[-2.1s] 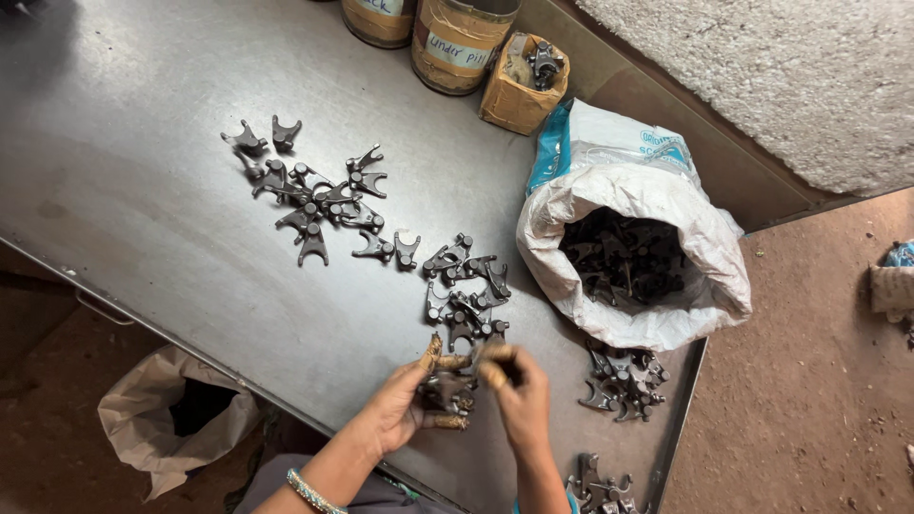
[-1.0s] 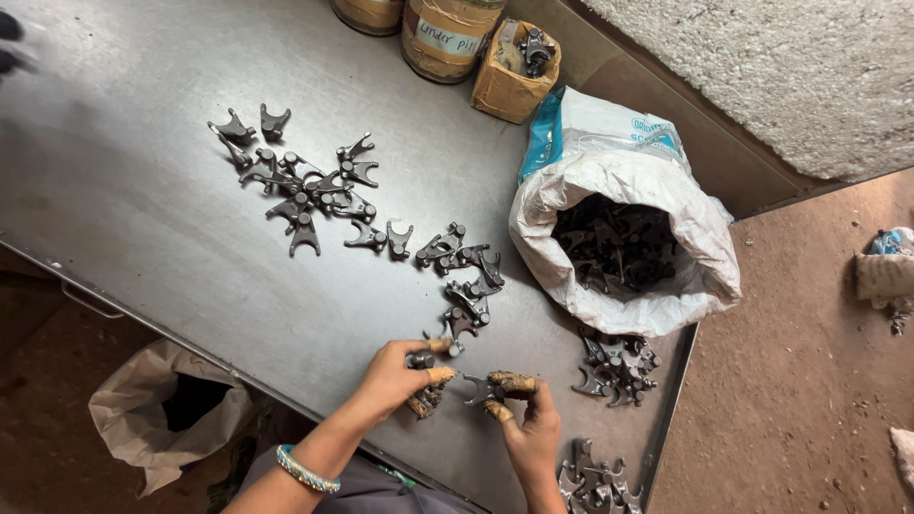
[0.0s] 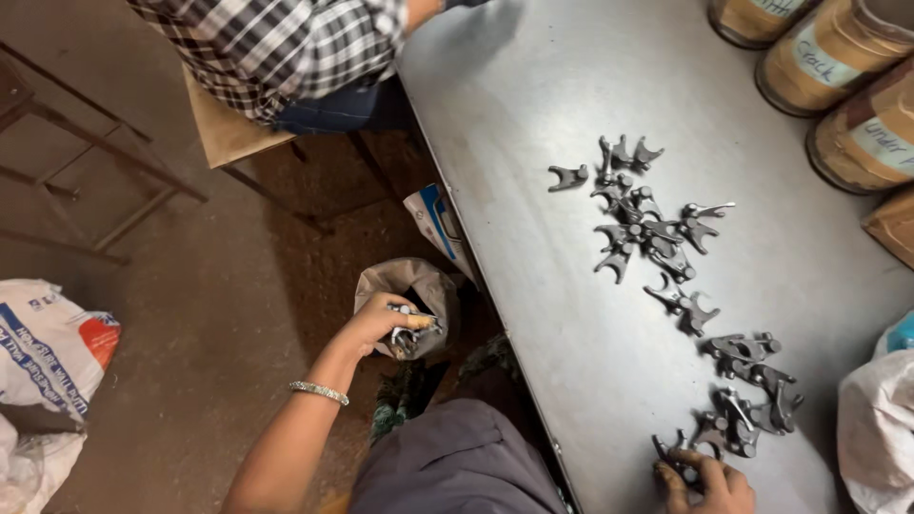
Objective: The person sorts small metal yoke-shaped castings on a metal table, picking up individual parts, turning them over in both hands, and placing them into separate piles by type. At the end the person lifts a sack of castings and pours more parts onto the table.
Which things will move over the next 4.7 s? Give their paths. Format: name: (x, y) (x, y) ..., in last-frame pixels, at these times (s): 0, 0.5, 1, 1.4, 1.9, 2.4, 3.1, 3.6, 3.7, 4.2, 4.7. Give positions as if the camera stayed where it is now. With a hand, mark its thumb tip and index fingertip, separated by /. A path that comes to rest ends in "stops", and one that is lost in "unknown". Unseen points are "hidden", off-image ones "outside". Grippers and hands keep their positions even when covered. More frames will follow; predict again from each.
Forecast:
handful of metal yoke castings: (406, 330) (415, 317) (621, 436) (631, 448) (625, 442) (640, 488) (647, 437) (674, 477) (682, 478) outside hidden
metal yoke casting: (677, 458) (681, 472) (704, 497) (624, 451) hidden hidden hidden hidden hidden hidden hidden
metal yoke casting: (710, 433) (710, 433) (710, 433) (713, 435) (692, 493) (692, 509) (661, 436) hidden hidden hidden hidden
metal yoke casting: hidden hidden hidden hidden hidden (750, 437) (731, 485) (713, 489) hidden hidden hidden
left hand: (430, 318)/(426, 317) (432, 289)/(429, 289) (656, 411)/(661, 419) (654, 405)/(679, 428) (647, 399)/(665, 423) (671, 454)/(686, 472) (662, 390)/(684, 419) (699, 443)/(720, 458) (703, 444)/(724, 456) outside (733, 471)/(754, 446)
right hand: (659, 465)/(677, 451) (663, 478)/(689, 476) outside/(719, 501) (693, 454)/(727, 426) (672, 497)/(699, 481) outside/(719, 498) (720, 498)/(741, 499) (736, 483)/(728, 472) (755, 454)/(773, 439) (737, 432)/(761, 430) (752, 513)/(763, 490)

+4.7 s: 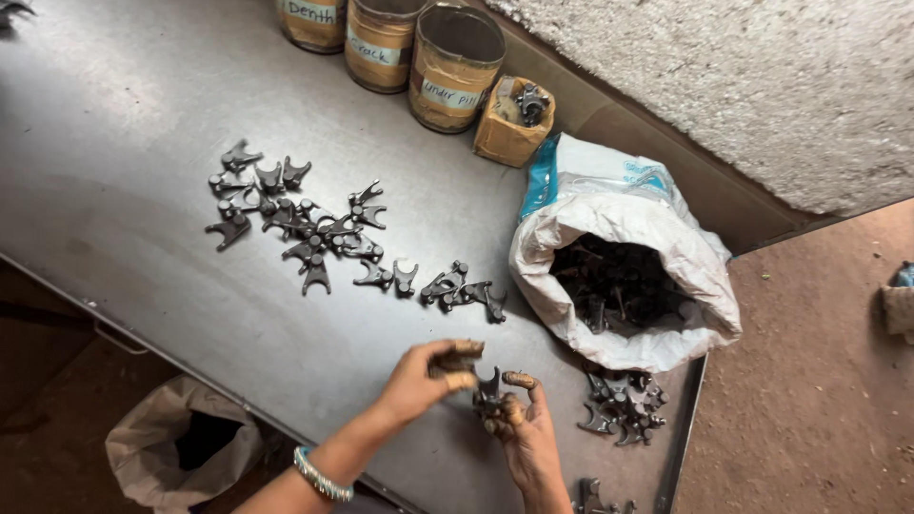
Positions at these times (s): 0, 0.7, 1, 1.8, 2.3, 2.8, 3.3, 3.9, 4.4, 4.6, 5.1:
handful of metal yoke castings: hidden hidden hidden hidden (458, 431) (428, 398) (449, 411) (427, 399) (448, 431) (457, 437) (445, 437)
metal yoke casting: hidden hidden hidden (510, 363) (510, 363) (522, 373) (528, 417) hidden hidden hidden hidden
metal yoke casting: hidden hidden hidden (475, 371) (475, 371) (475, 371) (475, 371) (468, 370) (509, 399) (498, 407) (486, 412)
left hand: (477, 377)/(481, 349) (430, 374)/(441, 380) (427, 315)/(402, 269) (457, 348)/(449, 347) (450, 387)/(464, 399) (446, 384)/(447, 355) (466, 392)/(469, 382) (426, 360)/(439, 367) (467, 401)/(469, 407) (468, 406)/(472, 406) (456, 396)/(458, 400)
right hand: (509, 394)/(510, 371) (459, 416)/(453, 390) (474, 307)/(473, 260) (533, 406)/(537, 377) (500, 411)/(500, 388) (506, 375)/(519, 355) (542, 416)/(540, 392) (466, 382)/(473, 354) (524, 403)/(525, 373) (511, 410)/(511, 380) (507, 415)/(492, 414)

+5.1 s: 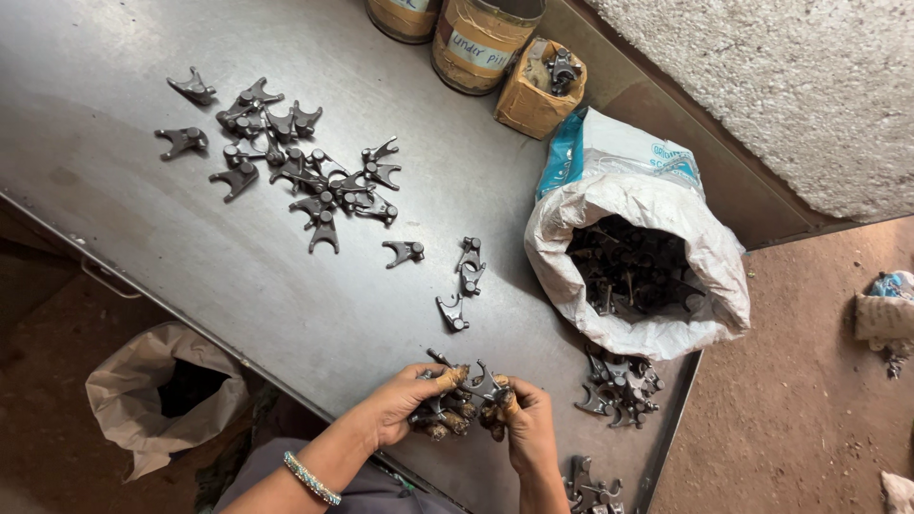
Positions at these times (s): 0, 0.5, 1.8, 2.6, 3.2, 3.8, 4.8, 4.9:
handful of metal yoke castings: (441, 407) (389, 362) (391, 352) (415, 355) (416, 363) (610, 282) hidden hidden
metal yoke casting: (484, 385) (395, 348) hidden hidden hidden hidden hidden hidden
metal yoke casting: (470, 280) (470, 280) (470, 280) (474, 280) (504, 367) (638, 308) hidden hidden
pile of metal yoke castings: (310, 168) (310, 168) (310, 168) (310, 168) (310, 168) (310, 168) (267, 120) (276, 136)
left hand: (457, 368)/(456, 371) (389, 320)/(407, 328) (386, 313)/(408, 316) (402, 312)/(433, 319) (406, 323)/(438, 328) (603, 242)/(613, 233) (287, 74)/(263, 40) (308, 103)/(288, 68)
right hand: (503, 390)/(487, 387) (450, 384)/(463, 345) (445, 328)/(459, 317) (459, 297)/(476, 276) (527, 359)/(511, 355) (647, 305)/(653, 304) (313, 186)/(331, 129) (324, 197)/(340, 149)

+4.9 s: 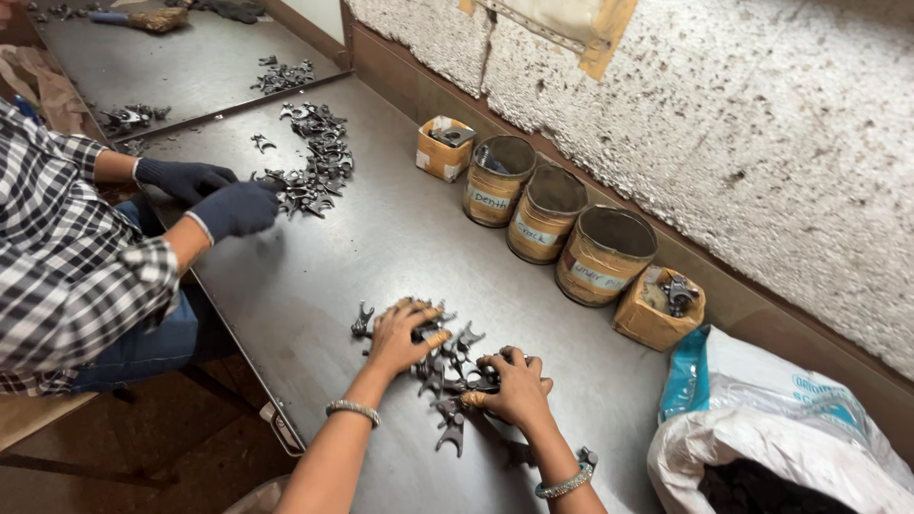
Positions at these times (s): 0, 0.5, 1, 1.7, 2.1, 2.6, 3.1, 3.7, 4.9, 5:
pile of metal yoke castings: (440, 364) (523, 504) outside outside stops
left hand: (462, 329)/(450, 300) (540, 481)/(547, 431) (433, 348)/(410, 309) outside outside outside outside outside outside outside
right hand: (460, 403)/(478, 360) outside/(539, 479) outside/(551, 513) outside outside outside outside outside outside outside

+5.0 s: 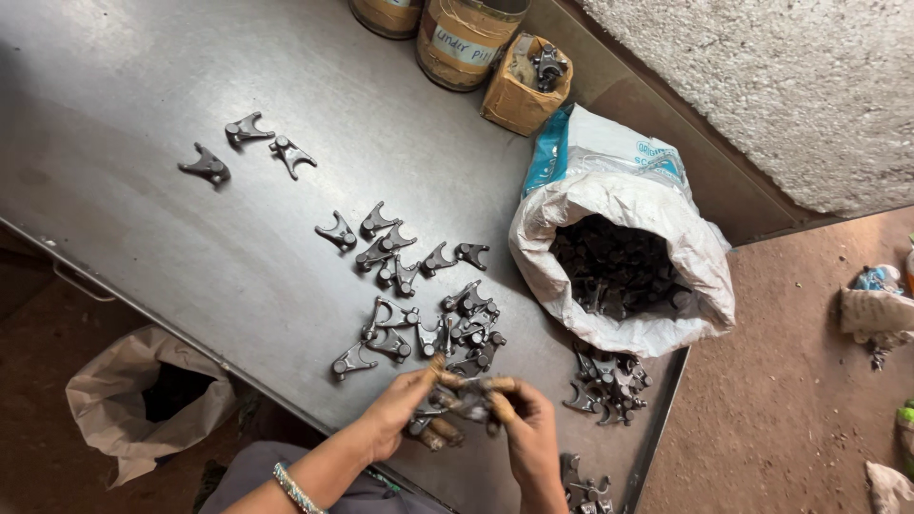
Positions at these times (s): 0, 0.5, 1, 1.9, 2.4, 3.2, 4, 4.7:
handful of metal yoke castings: (433, 410) (414, 391) (432, 408) (420, 393) (421, 396) (419, 388) (422, 391) (442, 402)
left hand: (437, 366)/(455, 385) (412, 351)/(426, 348) (435, 368)/(460, 374) (420, 357)/(437, 360) (421, 365)/(436, 362) (418, 355)/(439, 351) (417, 351)/(436, 356) (441, 365)/(456, 365)
right hand: (491, 396)/(484, 385) (495, 409)/(508, 390) (504, 401)/(498, 390) (514, 411)/(519, 378) (554, 391)/(559, 372) (501, 358)/(520, 342) (498, 374)/(515, 355) (500, 355)/(505, 339)

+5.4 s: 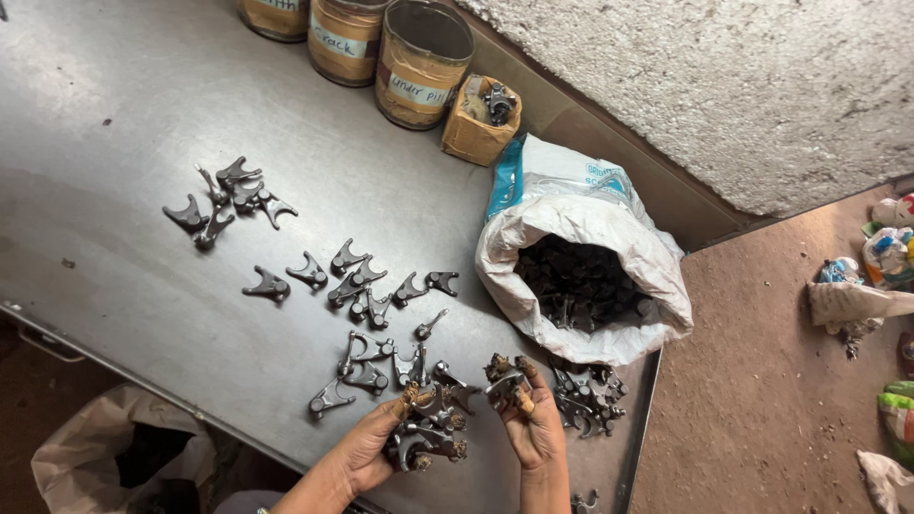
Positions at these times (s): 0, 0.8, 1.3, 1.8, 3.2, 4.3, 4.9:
metal yoke casting: hidden (450, 378) (460, 406) (470, 429) hidden hidden hidden
metal yoke casting: hidden hidden hidden hidden (485, 397) (458, 427) (432, 431)
left hand: (416, 396)/(437, 391) (445, 345)/(439, 310) (362, 417)/(349, 328) (440, 431)/(425, 398) (411, 416)/(399, 390) (430, 407)/(440, 417) (422, 401)/(434, 400)
right hand: (520, 385)/(522, 359) (464, 395)/(477, 352) (467, 436)/(481, 403) (488, 443)/(492, 411) (481, 408)/(498, 385) (473, 420)/(466, 426) (441, 450)/(453, 439)

